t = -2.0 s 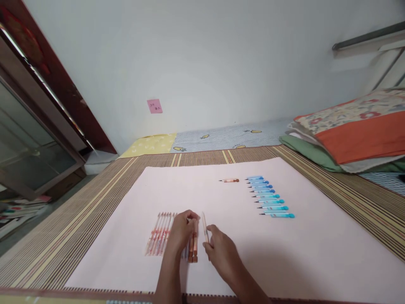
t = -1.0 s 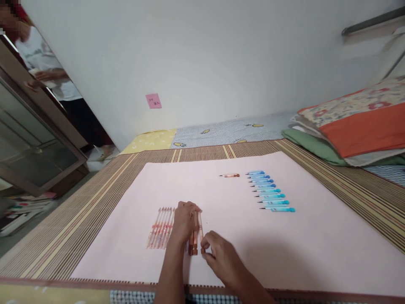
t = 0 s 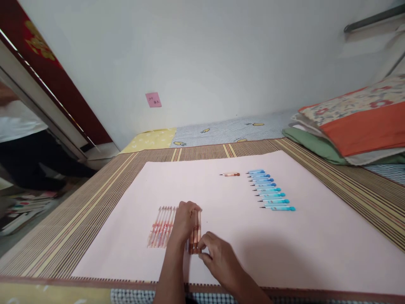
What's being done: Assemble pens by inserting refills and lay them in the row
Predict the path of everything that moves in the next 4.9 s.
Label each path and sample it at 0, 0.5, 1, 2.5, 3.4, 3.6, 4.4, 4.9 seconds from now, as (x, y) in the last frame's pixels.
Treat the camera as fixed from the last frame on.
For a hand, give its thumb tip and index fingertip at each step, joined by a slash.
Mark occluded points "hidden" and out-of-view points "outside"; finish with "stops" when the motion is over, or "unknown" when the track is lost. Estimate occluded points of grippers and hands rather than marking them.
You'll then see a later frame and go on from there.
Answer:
peach pen barrel: (228, 174) (228, 174) (227, 174) (229, 213) (224, 213) (222, 214) (212, 201) (206, 200)
white pen refill: (225, 175) (225, 175) (225, 175) (238, 209) (233, 209) (231, 209) stops
left hand: (193, 211)/(201, 211) (182, 204)/(187, 198) (183, 203)/(188, 198) (197, 204)/(202, 201) (217, 219)/(221, 219) (215, 215)/(218, 215) (214, 205)/(213, 200) (208, 202)/(207, 200)
right hand: (206, 256)/(199, 254) (231, 203)/(229, 204) (234, 175)/(230, 172) (246, 205)/(238, 203) (244, 209)/(237, 207) (242, 208)/(236, 207) (244, 205)/(240, 208) (242, 207)/(240, 209)

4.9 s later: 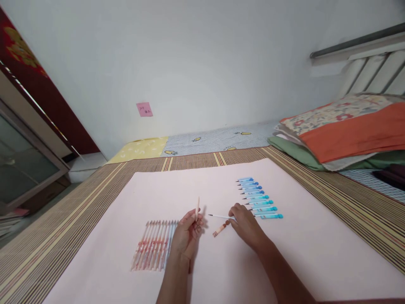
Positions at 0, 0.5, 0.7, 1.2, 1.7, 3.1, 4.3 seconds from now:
peach pen barrel: (197, 211) (198, 210) (202, 211) (204, 213) (208, 217) (218, 223) (208, 246)
peach pen top with brown bear: (221, 228) (221, 228) (221, 228) (221, 228) (221, 228) (221, 228) (251, 242)
white pen refill: (222, 217) (225, 203) (227, 200) (227, 203) (224, 209) (225, 208) (216, 230)
left hand: (199, 214)/(198, 211) (199, 214)/(197, 211) (200, 214)/(201, 211) (202, 215)/(204, 213) (208, 216)/(210, 215) (215, 224)/(222, 226) (203, 261)/(206, 255)
right hand: (233, 216)/(231, 219) (234, 208)/(234, 209) (237, 200)/(237, 200) (240, 199)/(239, 202) (236, 201)/(234, 205) (229, 200)/(221, 200) (251, 234)/(249, 225)

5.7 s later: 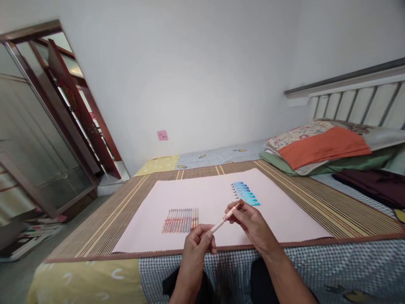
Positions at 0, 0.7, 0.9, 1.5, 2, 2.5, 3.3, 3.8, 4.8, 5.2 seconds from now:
peach pen barrel: (217, 226) (223, 235) (223, 234) (222, 231) (223, 233) (219, 234) (219, 230) (215, 236) stops
left hand: (213, 228)/(216, 231) (217, 233)/(227, 244) (222, 237)/(222, 240) (220, 233)/(221, 241) (221, 236)/(223, 243) (226, 238)/(226, 238) (218, 233)/(224, 243) (218, 238)/(222, 241) (217, 234)/(220, 240) (219, 235)/(220, 240)
right hand: (234, 208)/(229, 207) (231, 222)/(229, 221) (227, 220)/(232, 227) (226, 219)/(223, 219) (226, 219)/(223, 220) (227, 217)/(227, 221) (228, 217)/(220, 217) (225, 217)/(218, 220) (242, 210)/(239, 203) (243, 209)/(239, 201)

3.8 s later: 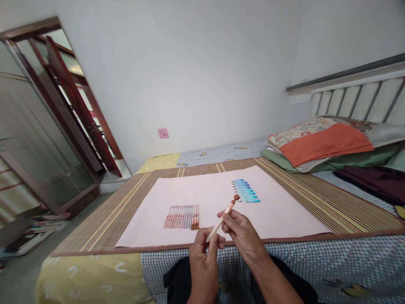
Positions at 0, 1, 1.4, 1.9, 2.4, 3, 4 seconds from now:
peach pen barrel: (215, 231) (212, 230) (212, 232) (207, 249) (211, 226) (204, 212) (202, 213)
peach pen top with brown bear: (230, 207) (230, 210) (231, 212) (228, 246) (216, 232) (203, 225) (201, 226)
left hand: (217, 233)/(221, 235) (217, 229)/(219, 235) (218, 230)/(219, 234) (208, 245)/(210, 255) (194, 256)/(196, 258) (194, 258)/(199, 258) (195, 258)/(200, 259)
right hand: (224, 212)/(218, 215) (241, 205)/(238, 199) (242, 205)/(239, 197) (230, 244)/(229, 250) (215, 233)/(215, 231) (204, 221)/(203, 216) (204, 223)/(202, 218)

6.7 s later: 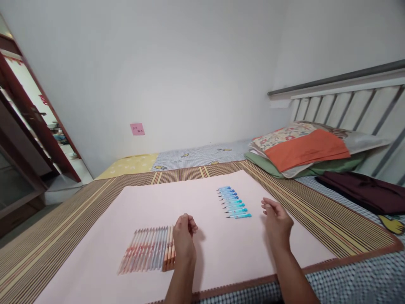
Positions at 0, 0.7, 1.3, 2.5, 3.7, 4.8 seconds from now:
light blue pen barrel: (238, 216) (238, 221) (237, 222) (212, 223) (208, 215) hidden
turquoise pen top: (245, 216) (244, 220) (242, 225) (218, 231) hidden (217, 223)
white pen refill: (233, 218) (236, 222) (232, 223) (218, 240) (218, 240) (213, 238)
left hand: (188, 213)/(190, 219) (192, 223)/(196, 231) (190, 222)/(193, 230) (207, 245)/(211, 238) (208, 242)/(212, 241) unknown
right hand: (267, 204)/(264, 199) (251, 223)/(239, 215) (248, 227)/(237, 223) (226, 230)/(219, 230) (215, 216)/(210, 215) (228, 236)/(225, 242)

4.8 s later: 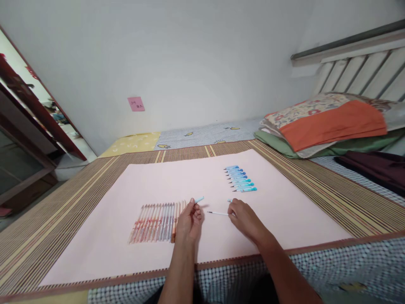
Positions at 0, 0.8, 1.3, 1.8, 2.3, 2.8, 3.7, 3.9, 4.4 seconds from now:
light blue pen barrel: hidden (199, 201) (199, 201) (201, 202) (211, 204) (222, 220) (220, 220) (219, 220) (216, 222)
white pen refill: (219, 214) (215, 227) (222, 202) (223, 198) (224, 200) (228, 203) (223, 205) (224, 203) hidden
right hand: (234, 213)/(232, 218) (220, 228)/(225, 227) (227, 209)/(228, 210) (231, 197)/(230, 196) (229, 197)/(227, 196) (229, 193)/(223, 189) (222, 196)/(216, 192) (222, 196)/(216, 191) (217, 198)/(210, 197)

